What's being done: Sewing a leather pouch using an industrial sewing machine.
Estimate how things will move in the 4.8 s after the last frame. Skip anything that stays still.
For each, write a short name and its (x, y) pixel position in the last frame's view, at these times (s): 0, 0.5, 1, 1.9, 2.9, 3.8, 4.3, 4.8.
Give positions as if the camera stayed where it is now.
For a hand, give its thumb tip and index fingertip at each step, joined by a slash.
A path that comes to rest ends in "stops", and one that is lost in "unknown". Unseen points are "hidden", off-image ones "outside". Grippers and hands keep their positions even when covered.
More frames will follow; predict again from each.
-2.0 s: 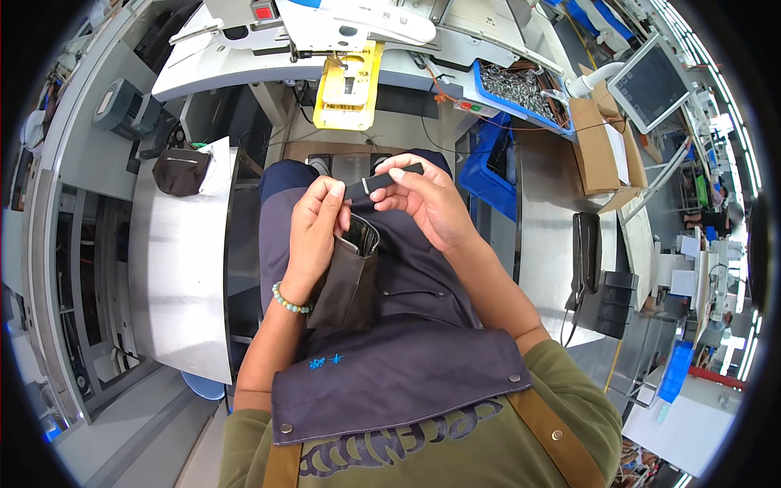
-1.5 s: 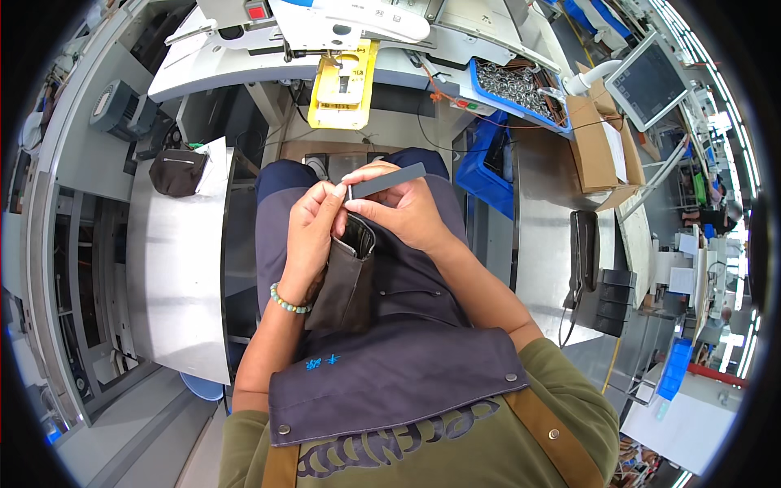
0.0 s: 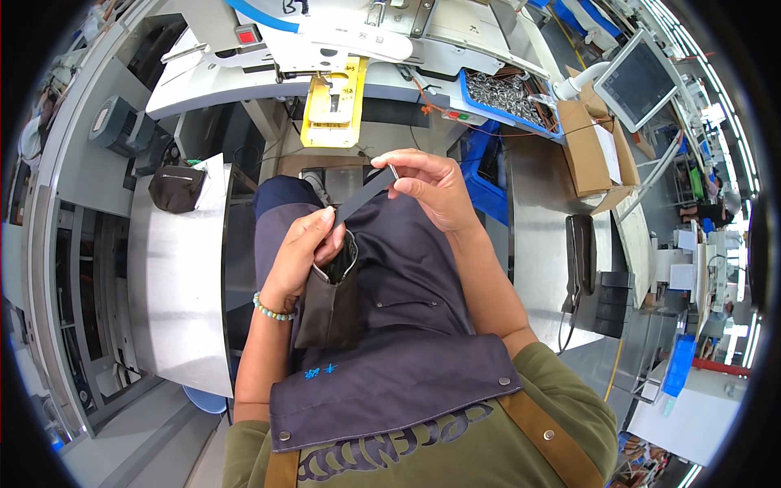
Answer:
dark leather zip pouch with strap: (330, 295) (327, 292) (318, 282) (343, 270) (352, 226) (346, 222) (352, 259) (409, 272)
small metal strap loop: (394, 172) (376, 168) (352, 138) (311, 89) (319, 77) hidden hidden (334, 75)
left hand: (329, 208)/(338, 243) (332, 206)/(337, 238) (312, 206)/(325, 235) (362, 198)/(328, 205) (358, 175)/(331, 188) (350, 183)/(323, 195) (333, 201)/(328, 222) (396, 297)/(421, 272)
right hand: (396, 183)/(384, 157) (389, 173)/(373, 161) (428, 56)/(420, 43) (342, 71)/(346, 64) (362, 73)/(366, 62) (363, 136)/(350, 126) (365, 207)/(362, 214) (350, 222)/(376, 226)

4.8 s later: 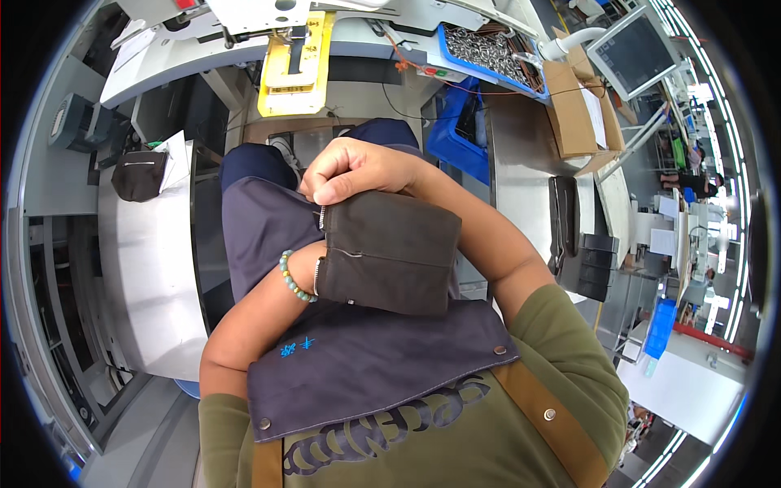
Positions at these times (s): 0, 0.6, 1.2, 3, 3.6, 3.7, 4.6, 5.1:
dark leather zip pouch with strap: (388, 253) (345, 221) (318, 225) (293, 107) stops
left hand: (375, 279)/(401, 249) (293, 166)/(304, 192) (298, 192)/(293, 194) (265, 59)/(268, 58) (259, 68)/(264, 55) (259, 69)/(265, 56) (259, 69)/(261, 55) (264, 60)/(271, 53)
right hand: (317, 204)/(348, 204) (344, 155)/(376, 160) (317, 212)/(335, 198) (335, 52)/(322, 55) (338, 53)/(326, 56) (339, 53)/(326, 54) (336, 55)/(321, 48) (334, 57)/(324, 46)

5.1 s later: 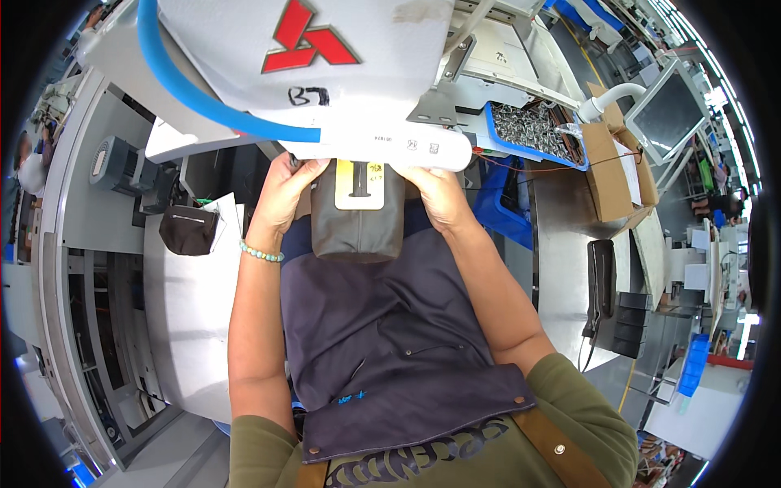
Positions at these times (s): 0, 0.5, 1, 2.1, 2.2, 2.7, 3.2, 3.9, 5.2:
dark leather zip pouch with strap: (358, 215) (363, 210) (362, 205) (388, 212) (387, 218) (359, 234) (366, 226) (369, 220) (387, 120)
left hand: (323, 157)/(329, 146) (325, 155)/(333, 144) (316, 159)/(318, 150) (400, 225)/(377, 180) (396, 231)/(376, 188) (313, 181)/(312, 177) (321, 159)/(328, 149) (313, 167)/(329, 161) (339, 195)/(274, 168)
right hand: (395, 161)/(383, 144) (395, 157)/(383, 140) (399, 153)/(389, 154) (427, 180)/(418, 181) (426, 175)/(417, 176) (402, 159)/(393, 165) (400, 165)/(396, 165) (409, 165)/(401, 152) (549, 294)/(393, 260)

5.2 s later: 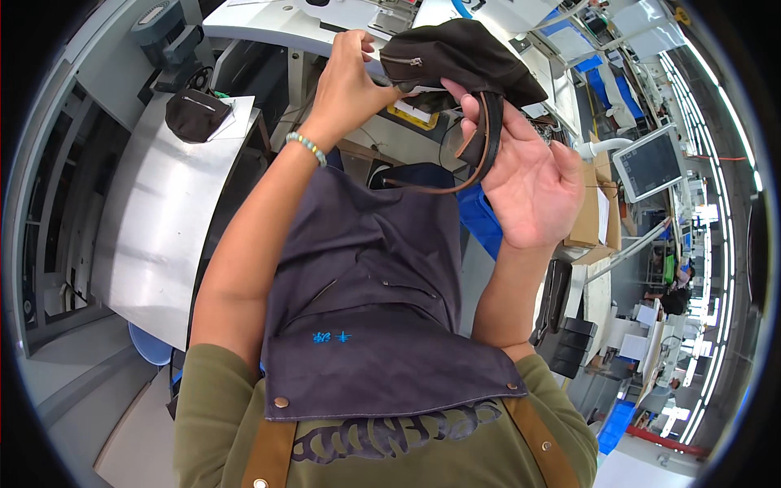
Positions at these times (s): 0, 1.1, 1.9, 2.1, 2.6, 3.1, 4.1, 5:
dark leather zip pouch with strap: (461, 61) (463, 68) (455, 74) (453, 79) (396, 128) (396, 128) (397, 125) (407, 134)
left hand: (405, 90)/(373, 46) (404, 72)/(380, 25) (402, 75)/(378, 30) (402, 79)/(379, 36) (365, 68)/(370, 53) (391, 156)/(392, 142) (411, 125)/(423, 96) (426, 138)/(430, 97)
right hand: (574, 142)/(486, 93) (438, 117)/(444, 109) (447, 122)/(436, 108) (445, 121)/(441, 105) (478, 141)/(480, 143) (407, 200)/(404, 187) (445, 64)/(447, 60) (438, 78)/(436, 82)

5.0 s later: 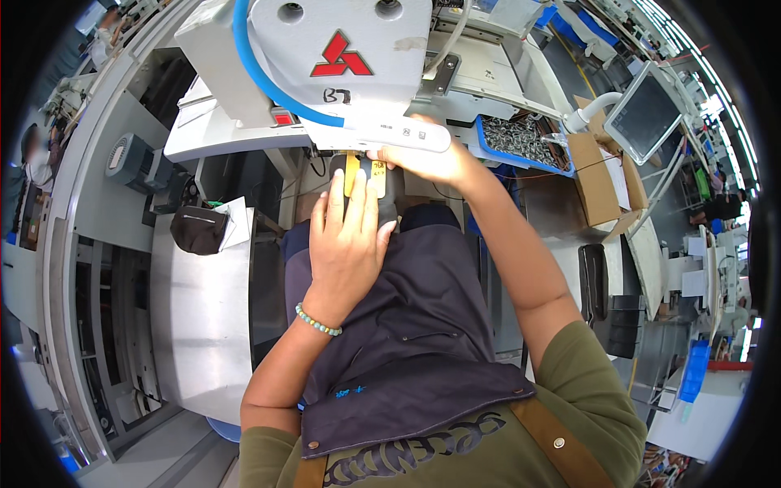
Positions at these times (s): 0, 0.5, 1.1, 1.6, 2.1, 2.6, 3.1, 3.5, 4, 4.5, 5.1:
left hand: (387, 225)/(372, 185) (378, 212)/(365, 180) (383, 214)/(375, 172) (386, 209)/(375, 173) (387, 209)/(375, 169) (388, 210)/(375, 173) (387, 212)/(375, 177) (386, 215)/(375, 180) (388, 215)/(374, 173) (386, 216)/(375, 178) (380, 219)/(372, 185)
right hand: (375, 156)/(378, 155) (365, 143)/(360, 144) (374, 136)/(367, 148) (379, 156)/(369, 145) (382, 156)/(372, 140) (389, 154)/(378, 138) (389, 167)/(370, 151) (382, 161)/(373, 147) (384, 160)/(373, 146) (383, 161)/(371, 151) (384, 156)/(375, 146)

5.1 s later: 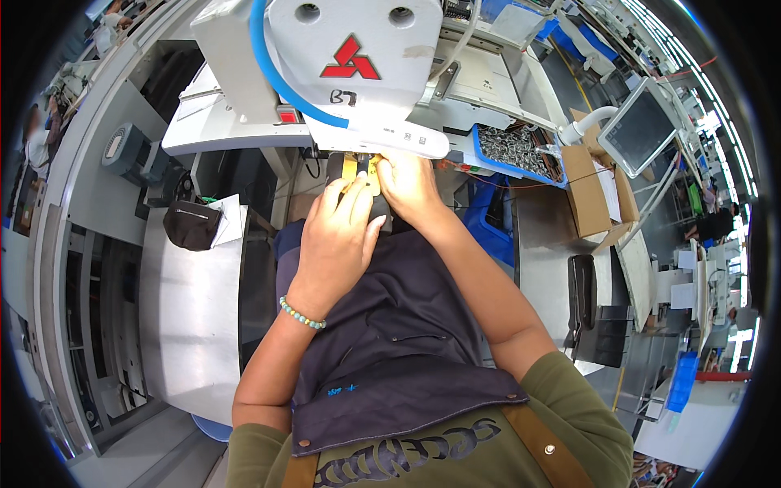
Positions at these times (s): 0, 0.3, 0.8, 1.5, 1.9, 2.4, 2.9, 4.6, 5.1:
dark leather zip pouch with strap: (375, 201) (364, 194) (357, 190) (377, 204) (374, 192) (373, 202) (373, 202) (361, 183) (363, 200)
left hand: (377, 221)/(371, 187) (350, 212)/(345, 191) (307, 189)/(313, 183) (341, 187)/(356, 170) (360, 191)/(366, 172) (359, 211)/(365, 193) (366, 219)/(372, 193) (365, 212)/(361, 208) (335, 151)/(332, 149)
right hand: (382, 160)/(374, 150) (380, 139)/(385, 127) (376, 135)/(384, 121) (438, 98)/(430, 49) (462, 118)/(434, 88) (388, 170)/(373, 156) (393, 175)/(369, 158) (407, 147)/(387, 132) (391, 160)/(388, 149)

